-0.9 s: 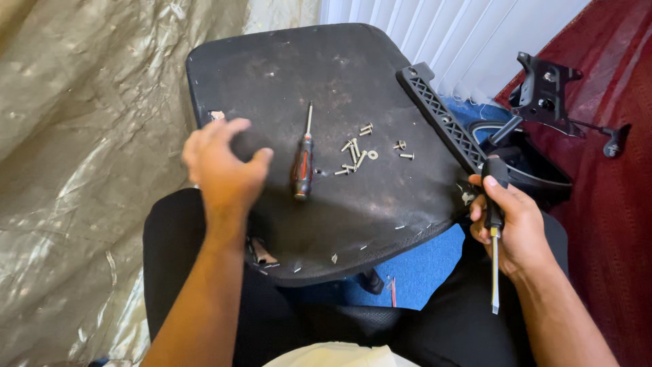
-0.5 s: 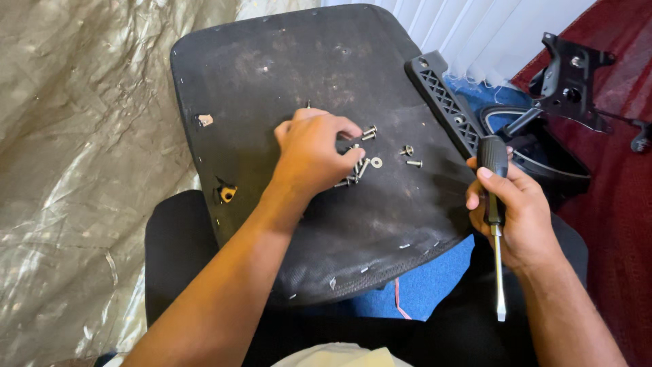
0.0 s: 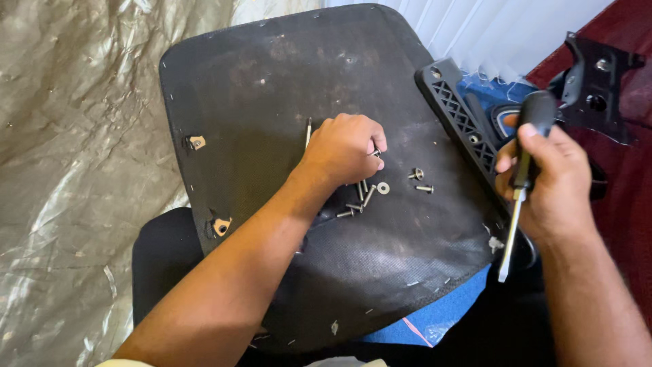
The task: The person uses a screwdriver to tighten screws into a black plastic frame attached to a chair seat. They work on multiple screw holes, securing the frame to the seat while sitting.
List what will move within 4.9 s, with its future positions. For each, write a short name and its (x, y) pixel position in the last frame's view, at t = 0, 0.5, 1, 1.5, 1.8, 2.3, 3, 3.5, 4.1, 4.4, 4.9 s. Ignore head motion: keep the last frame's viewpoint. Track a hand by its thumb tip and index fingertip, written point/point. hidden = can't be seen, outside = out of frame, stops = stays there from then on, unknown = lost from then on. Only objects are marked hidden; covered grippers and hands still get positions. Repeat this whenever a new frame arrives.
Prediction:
large black-handled flathead screwdriver: (524, 175) (559, 143) (585, 126) (580, 88) (573, 90) (578, 87) (573, 91) (580, 97) (582, 97) (585, 93) (581, 96)
short silver screw: (376, 152) hidden hidden hidden hidden (470, 135) (471, 136) (474, 138) stops
left hand: (375, 162)/(379, 147) (365, 161)/(371, 137) (420, 125)/(427, 119) (465, 132)/(473, 124) (461, 133)/(468, 126) (466, 140)/(472, 131) (467, 139)/(471, 130) (471, 139)/(476, 134) (472, 143)/(478, 136) (470, 144)/(477, 139) (475, 148)/(477, 144)
right hand: (529, 128)/(511, 126) (575, 101)/(560, 102) (616, 89)/(608, 92) (613, 49)/(620, 43) (606, 55)/(623, 46) (610, 71)/(642, 46) (577, 87)/outside (551, 97)/outside (578, 87)/outside (597, 90)/outside (590, 84)/outside

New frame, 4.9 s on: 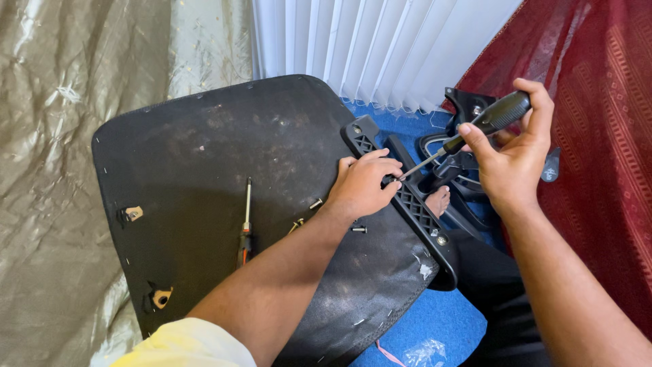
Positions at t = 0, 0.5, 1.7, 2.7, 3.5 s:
large black-handled flathead screwdriver: (461, 139) (459, 136) (445, 135) (444, 140) (376, 198)
left hand: (397, 187)/(398, 182) (396, 185)/(398, 181) (396, 183)/(398, 173) (395, 186)/(397, 172) (325, 187)/(332, 182)
right hand: (466, 129)/(518, 86) (467, 119)/(508, 82) (456, 115)/(491, 77) (457, 118)/(492, 83) (387, 215)/(393, 196)

